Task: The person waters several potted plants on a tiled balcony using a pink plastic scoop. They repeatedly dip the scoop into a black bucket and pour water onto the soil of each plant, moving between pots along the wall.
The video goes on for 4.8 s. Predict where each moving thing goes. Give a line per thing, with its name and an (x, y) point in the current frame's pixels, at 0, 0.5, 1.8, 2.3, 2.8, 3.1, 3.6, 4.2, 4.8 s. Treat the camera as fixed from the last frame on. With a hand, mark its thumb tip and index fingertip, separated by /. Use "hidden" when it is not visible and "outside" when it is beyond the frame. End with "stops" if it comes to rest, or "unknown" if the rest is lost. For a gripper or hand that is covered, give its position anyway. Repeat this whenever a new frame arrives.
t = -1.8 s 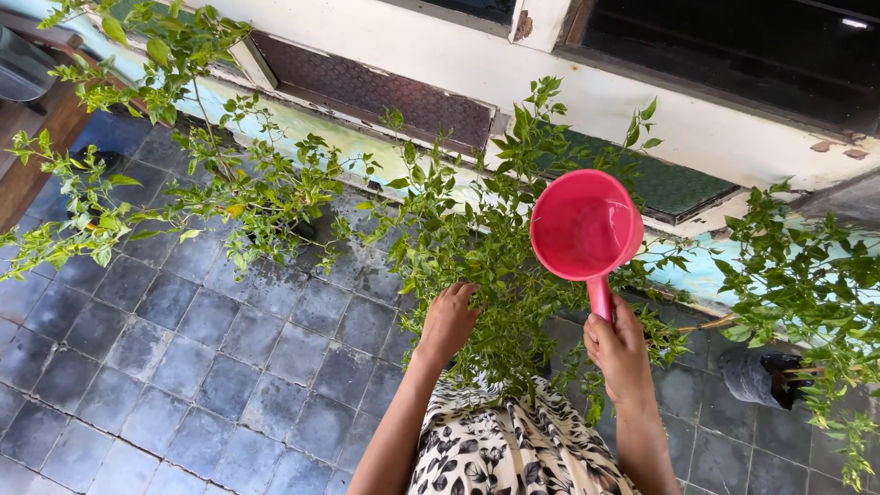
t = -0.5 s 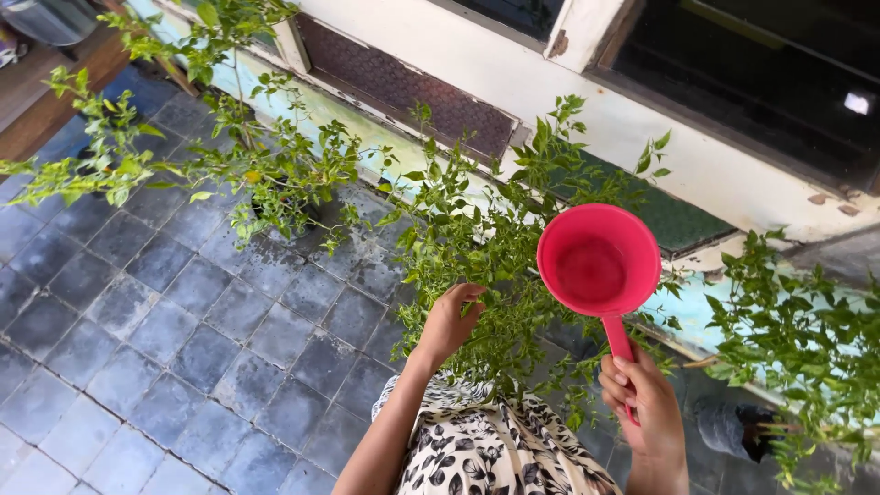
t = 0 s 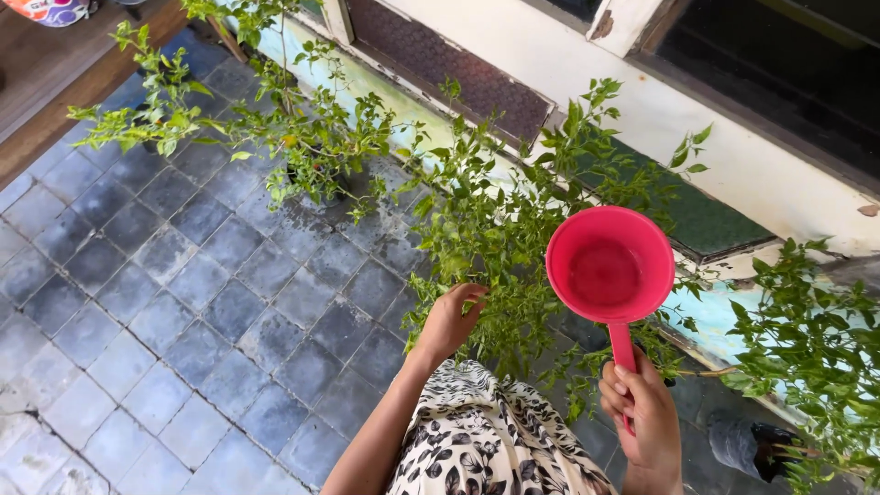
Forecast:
pink plastic scoop: (610, 274) (569, 263) (469, 210) (419, 166) (393, 130) (390, 125) (375, 122) (356, 114) (349, 104)
left hand: (480, 307)/(485, 292) (447, 318)/(451, 302) (337, 280)/(342, 266) (300, 242)/(302, 229) (289, 205)/(289, 193) (293, 195)/(290, 181) (298, 183)/(294, 171) (309, 188)/(294, 160) (314, 189)/(307, 176)
right hand: (618, 372)/(606, 344) (586, 365)/(573, 334) (485, 303)/(476, 277) (436, 251)/(431, 222) (412, 206)/(406, 188) (401, 194)/(398, 177) (375, 183)/(375, 171) (351, 167)/(365, 157) (344, 156)/(355, 144)

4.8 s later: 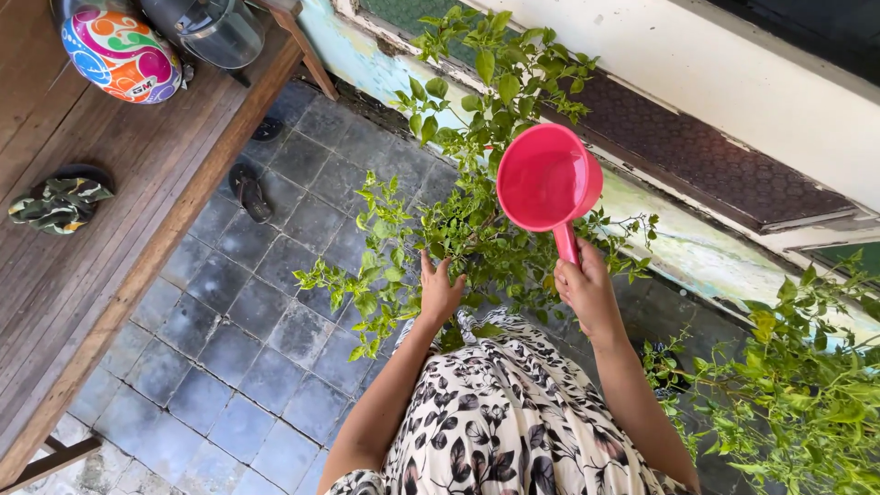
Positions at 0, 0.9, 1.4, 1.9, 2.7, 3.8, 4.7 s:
pink plastic scoop: (550, 187) (548, 171) (543, 170) (552, 174) (553, 174) (542, 176) (581, 242)
right hand: (557, 261)/(559, 236) (560, 246)/(562, 221) (554, 246)/(555, 221) (557, 252)/(560, 225) (557, 253)/(560, 227) (552, 250)/(553, 226) (590, 329)/(586, 300)

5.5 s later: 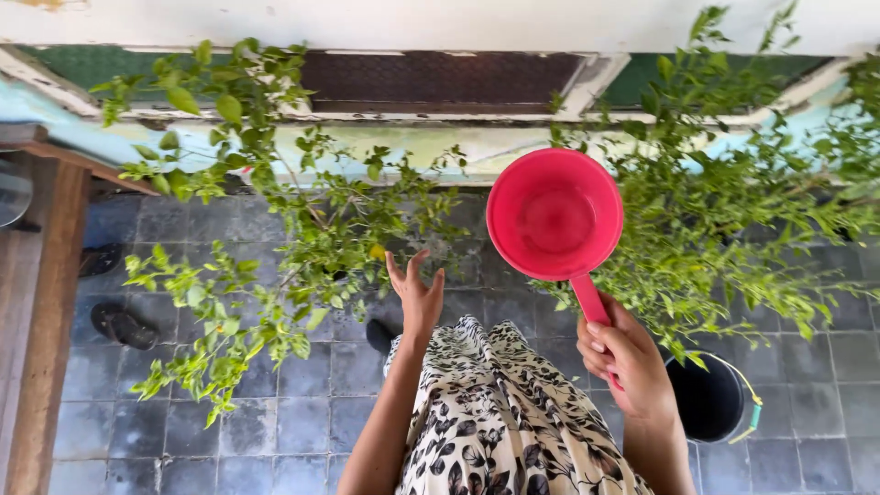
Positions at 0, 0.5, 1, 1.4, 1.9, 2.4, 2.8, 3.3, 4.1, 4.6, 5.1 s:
pink plastic scoop: (557, 224) (655, 250) (760, 245) (805, 224) (815, 202) (815, 192) (817, 191) (817, 185) (809, 184) (800, 185) (830, 183)
left hand: (442, 274)/(427, 252) (496, 278)/(491, 255) (553, 267)/(543, 237) (588, 265)/(557, 236) (607, 256)/(561, 233) (605, 260)/(558, 239) (604, 259)/(560, 236) (608, 263)/(561, 240) (616, 261)/(561, 240) (703, 238)/(667, 194) (672, 213)/(676, 196)
right hand: (592, 329)/(573, 293) (669, 369)/(652, 324) (754, 365)/(744, 324) (815, 339)/(799, 299) (834, 306)/(824, 277) (818, 295)/(814, 263) (837, 291)/(821, 262) (827, 287)/(821, 255) (819, 283)/(813, 255) (825, 280)/(807, 251) (847, 284)/(833, 255)

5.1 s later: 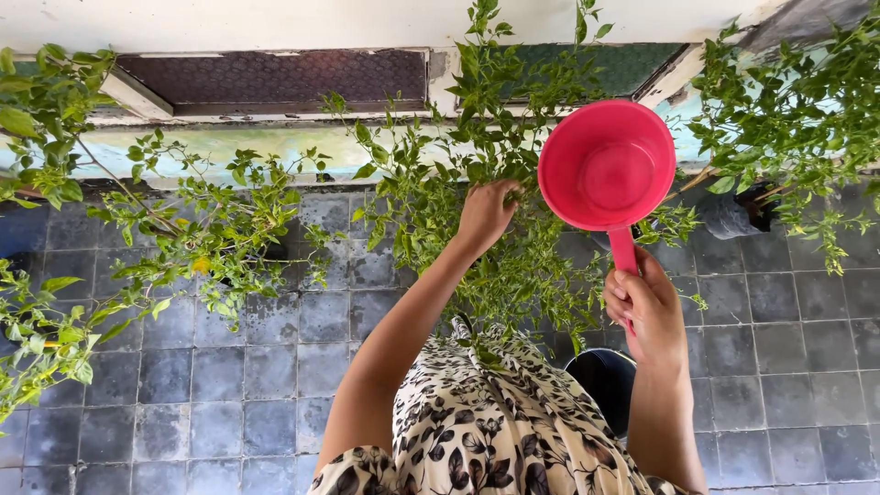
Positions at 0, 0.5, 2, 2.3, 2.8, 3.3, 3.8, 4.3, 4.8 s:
pink plastic scoop: (608, 176) (597, 172) (607, 182) (610, 199) (600, 246) (638, 274) (739, 266) (871, 259) outside
left hand: (517, 202)/(521, 184) (502, 247)/(514, 230) (492, 232)/(503, 210) (488, 240)/(492, 210) (439, 252)/(440, 238) (461, 252)/(466, 238) (547, 243)/(553, 226) (636, 243)/(642, 227) (672, 217)/(681, 203)
right hand: (617, 273)/(616, 244) (605, 268)/(608, 239) (618, 287)/(618, 253) (618, 302)/(615, 268) (608, 354)/(604, 314) (631, 385)/(630, 340) (740, 380)/(724, 338) (865, 383)/(843, 337) outside

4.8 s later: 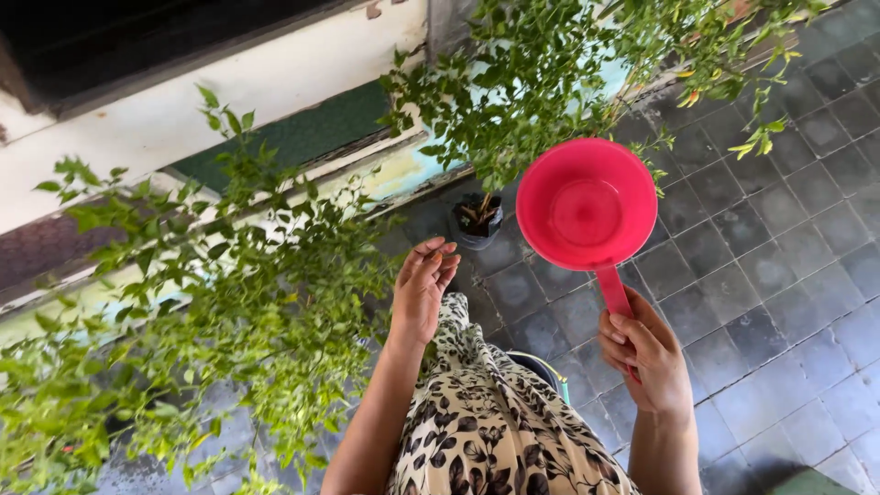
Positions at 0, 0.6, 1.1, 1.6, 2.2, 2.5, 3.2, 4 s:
pink plastic scoop: (588, 214) (555, 190) (477, 184) (462, 158) (468, 137) (463, 136) (449, 132) (450, 139)
left hand: (435, 259)/(439, 243) (394, 227)/(402, 211) (353, 255)/(360, 239) (408, 233)/(387, 208) (386, 216)/(387, 213) (387, 220)/(387, 218) stops
right hand: (617, 318)/(597, 285) (571, 300)/(560, 266) (506, 283)/(492, 253) (506, 237)/(496, 213) (525, 201)/(509, 180) (519, 199)/(505, 177) (510, 193)/(495, 170) (515, 198)/(499, 172)

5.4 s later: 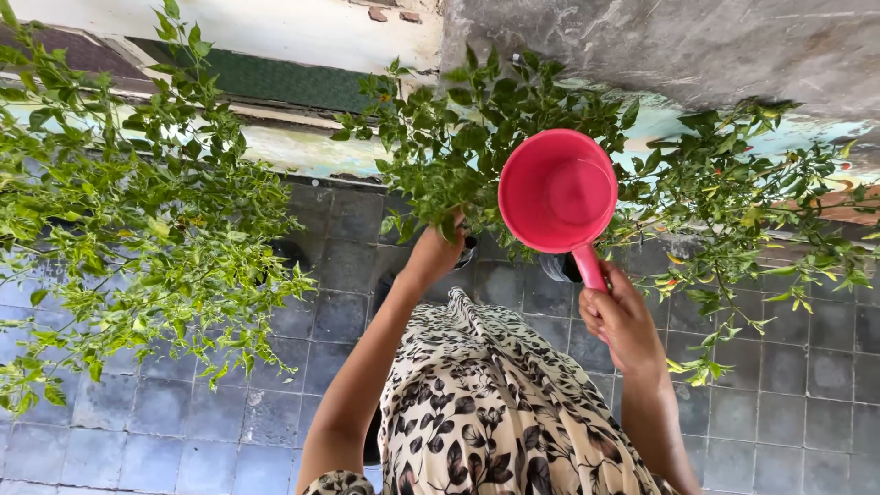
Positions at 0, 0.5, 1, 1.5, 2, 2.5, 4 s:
pink plastic scoop: (560, 201) (543, 203) (548, 198) (548, 204) (544, 197) (533, 193) (572, 218)
left hand: (464, 226)/(472, 212) (452, 231)/(458, 202) (453, 229)/(455, 206) (464, 257)/(469, 237) (451, 240)/(445, 227) (438, 242)/(430, 208) (486, 261)/(477, 235)
right hand: (586, 292)/(583, 261) (565, 292)/(566, 257) (580, 287)/(573, 255) (579, 298)/(570, 264) (570, 293)/(565, 260) (550, 283)/(551, 251) (588, 317)/(580, 283)

